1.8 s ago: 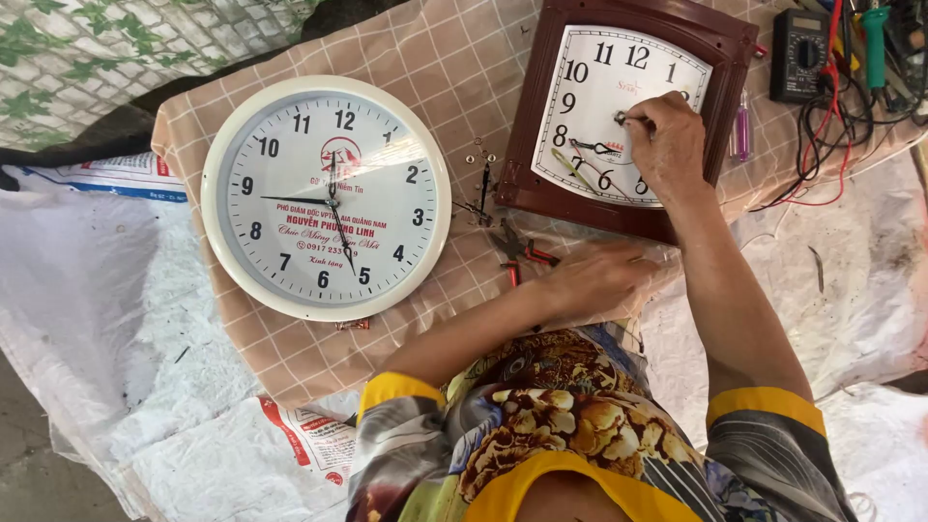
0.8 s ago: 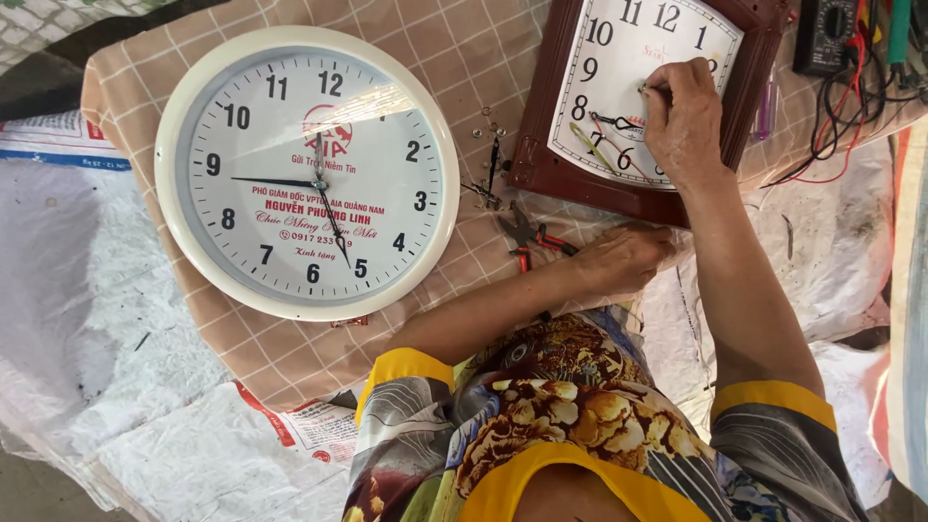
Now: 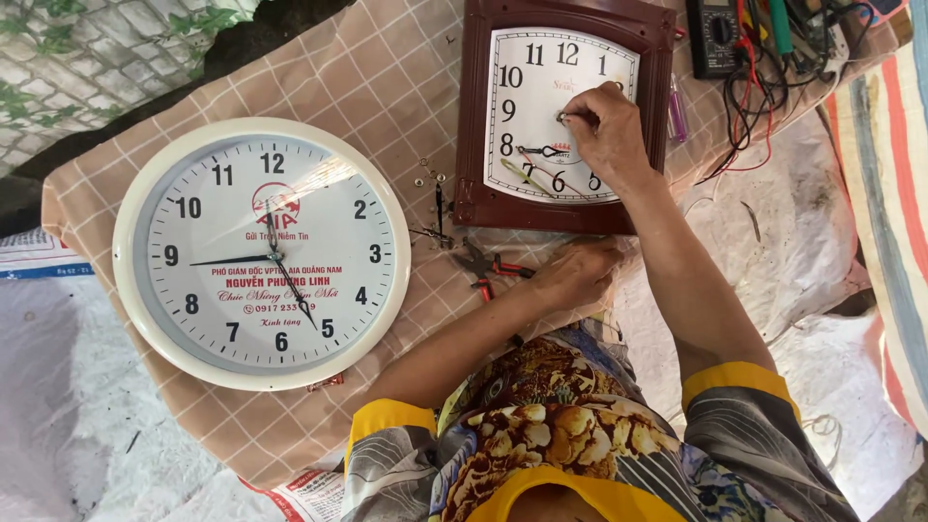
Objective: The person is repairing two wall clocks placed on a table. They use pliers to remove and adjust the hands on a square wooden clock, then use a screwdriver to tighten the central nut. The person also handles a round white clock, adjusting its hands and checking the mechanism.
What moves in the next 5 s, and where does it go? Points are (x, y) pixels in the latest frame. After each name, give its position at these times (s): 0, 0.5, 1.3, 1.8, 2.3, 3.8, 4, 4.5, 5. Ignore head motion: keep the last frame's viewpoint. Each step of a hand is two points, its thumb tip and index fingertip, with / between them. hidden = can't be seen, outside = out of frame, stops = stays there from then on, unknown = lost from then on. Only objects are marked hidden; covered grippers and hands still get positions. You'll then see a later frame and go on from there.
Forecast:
left hand: (604, 273)/(614, 268) (604, 271)/(614, 267) (606, 274)/(623, 262) (607, 272)/(626, 257) (605, 268)/(640, 247) (373, 312)/(315, 275) (324, 323)/(264, 312) (193, 319)/(161, 316) (181, 328)/(153, 325)
right hand: (568, 118)/(566, 118) (572, 120)/(564, 111) (566, 120)/(570, 111) (569, 114)/(569, 106) (573, 114)/(570, 108) (521, 243)/(515, 203) (493, 266)/(488, 244) (397, 289)/(390, 249) (379, 296)/(373, 258)

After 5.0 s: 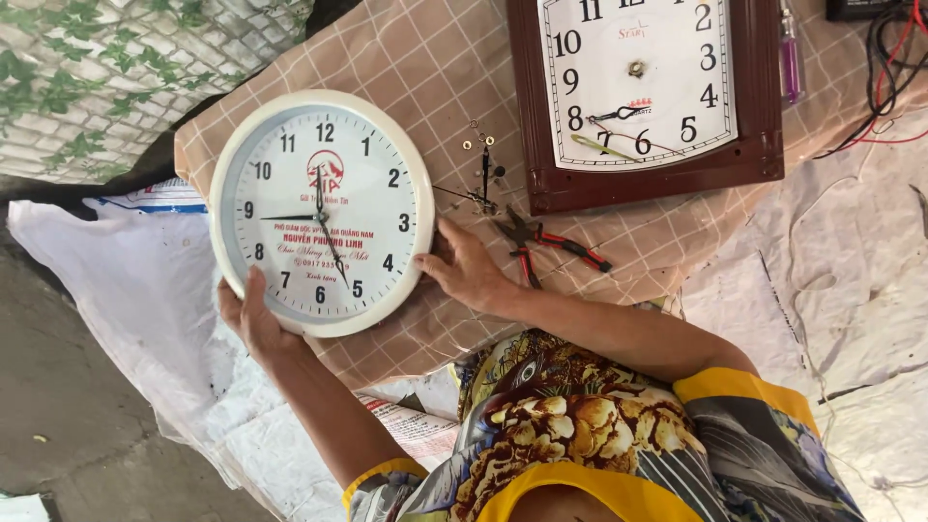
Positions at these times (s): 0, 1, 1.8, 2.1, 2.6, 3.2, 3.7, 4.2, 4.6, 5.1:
round white wall clock: (322, 215) (282, 266) (310, 252) (315, 234) (321, 204) stops
left hand: (255, 266)/(238, 261) (230, 349)/(205, 364) (252, 324)/(227, 321) (254, 304)/(227, 301) (261, 270)/(236, 266) (260, 277)/(225, 270) (247, 288)/(221, 278) stops
right hand: (414, 257)/(414, 221) (512, 112)/(508, 103) (505, 140)/(485, 127) (502, 139)/(486, 140) (487, 128)/(487, 129) (484, 126)/(480, 122) (482, 118)/(470, 112) (491, 122)/(489, 126) (476, 134)/(474, 129) (483, 128)/(474, 115)

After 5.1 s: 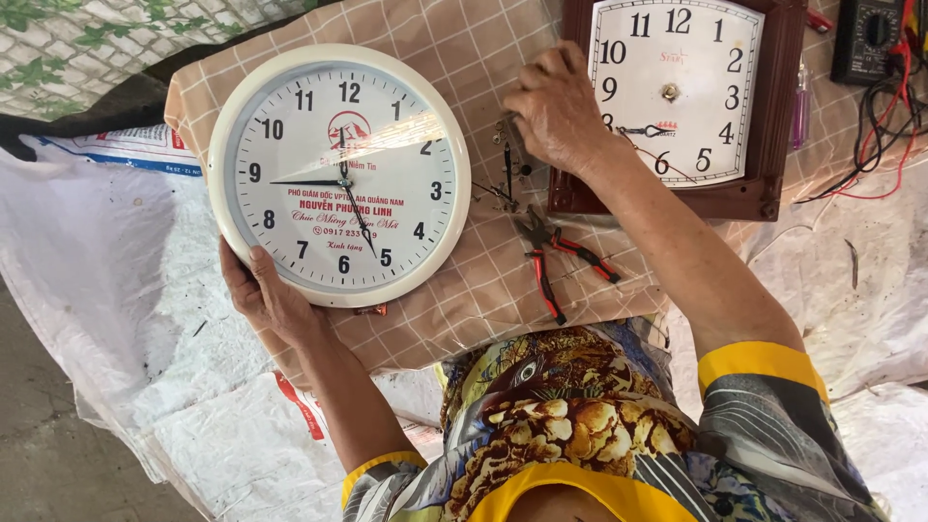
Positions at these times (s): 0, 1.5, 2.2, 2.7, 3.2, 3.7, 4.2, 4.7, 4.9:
small metal nut: (506, 116) hidden (673, 98) (669, 94) stops
left hand: (253, 252)/(222, 236) (271, 276)/(212, 281) (582, 199)/(565, 158) (599, 193)/(567, 138) stops
right hand: (515, 122)/(509, 107) (492, 137)/(502, 107) (656, 101)/(674, 95) (679, 98)/(685, 92) (666, 101)/(674, 95) (674, 97)/(671, 89) (671, 97)/(680, 93) stops

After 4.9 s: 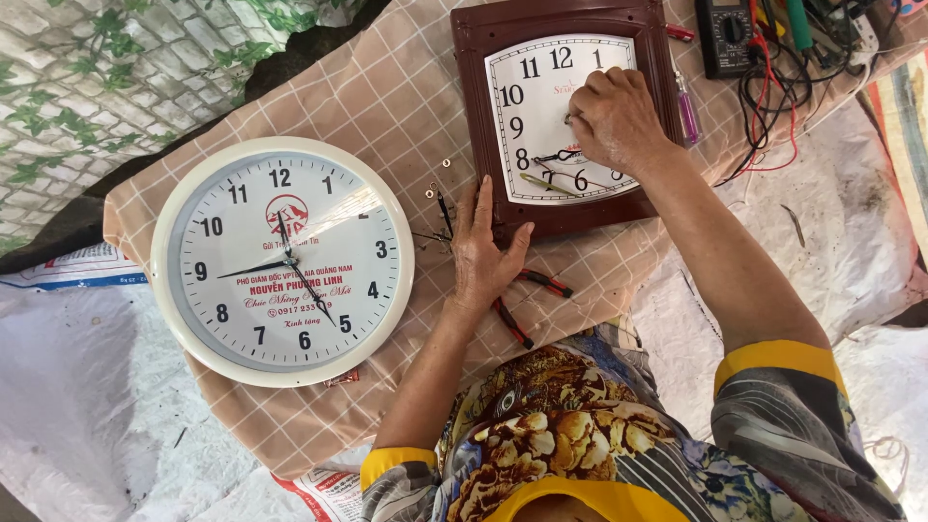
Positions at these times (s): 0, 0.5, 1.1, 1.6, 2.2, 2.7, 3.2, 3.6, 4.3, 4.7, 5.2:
right hand: (578, 120)/(580, 115) (574, 124)/(573, 116) (562, 118)/(582, 110) (576, 122)/(564, 104) (573, 118)/(565, 104) (567, 120)/(562, 101) (566, 116)/(563, 104) (569, 118)/(563, 105) (574, 114)/(565, 96) (570, 110)/(568, 94) (579, 116)/(563, 104)

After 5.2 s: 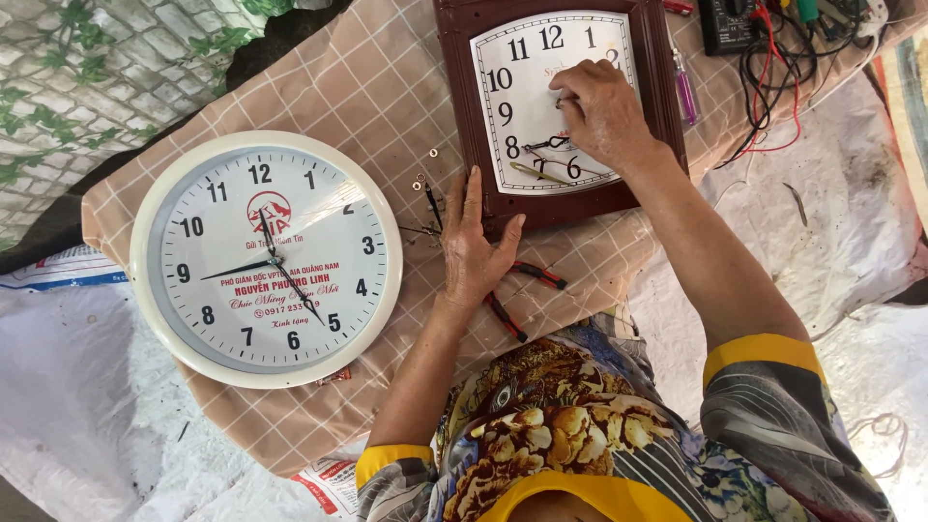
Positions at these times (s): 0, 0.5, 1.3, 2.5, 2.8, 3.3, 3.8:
red and black pliers: (505, 278) (505, 278) (502, 274) (649, 144) (626, 104) (616, 105) (610, 98)
small metal nut: (560, 103) (560, 105) (576, 110) stops
left hand: (520, 215)/(475, 170) (519, 216)/(475, 171) (507, 234)/(499, 195) (613, 122)/(620, 104) (595, 73)/(595, 69) (587, 67)/(588, 63) (588, 73)/(592, 63)
right hand: (571, 102)/(553, 90) (559, 110)/(555, 87) (535, 272)/(533, 261) (685, 156)/(675, 148) (659, 108)/(654, 101) (649, 109)/(645, 107) (637, 103)/(635, 102)

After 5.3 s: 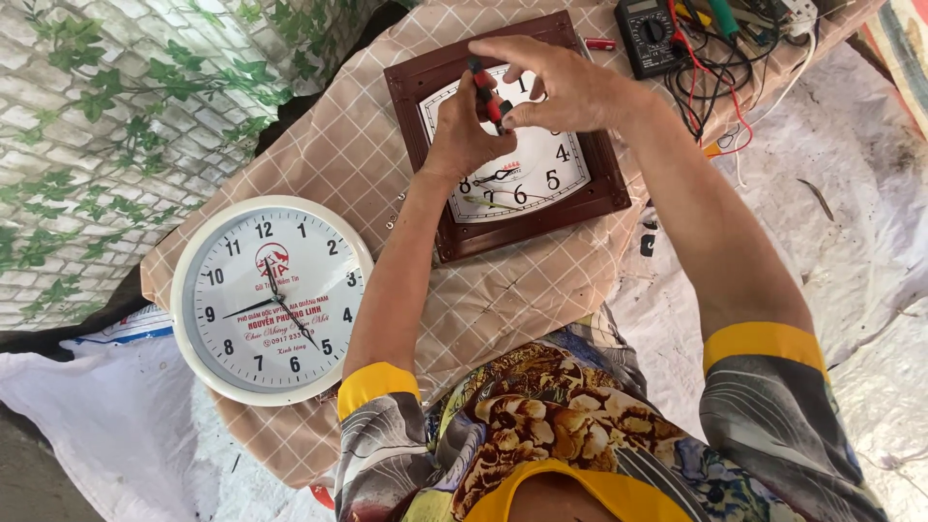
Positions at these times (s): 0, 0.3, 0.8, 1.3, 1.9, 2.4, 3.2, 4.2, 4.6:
red and black pliers: (492, 103) (491, 100) (502, 88) (517, 85) (505, 124) (508, 126) (506, 125) (508, 110) (504, 106)
left hand: (511, 133)/(497, 89) (511, 136)/(501, 91) (526, 123)/(497, 43) (530, 111)/(530, 80) (497, 102)/(486, 104) (496, 90)/(496, 90) (492, 104)/(491, 74) (528, 131)/(505, 74) (519, 141)/(513, 62)
right hand: (510, 125)/(474, 46) (507, 124)/(467, 50) (493, 116)/(495, 34) (488, 100)/(524, 43) (536, 97)/(537, 83) (534, 105)/(540, 94) (520, 106)/(534, 97) (503, 139)/(517, 109) (515, 138)/(491, 61)

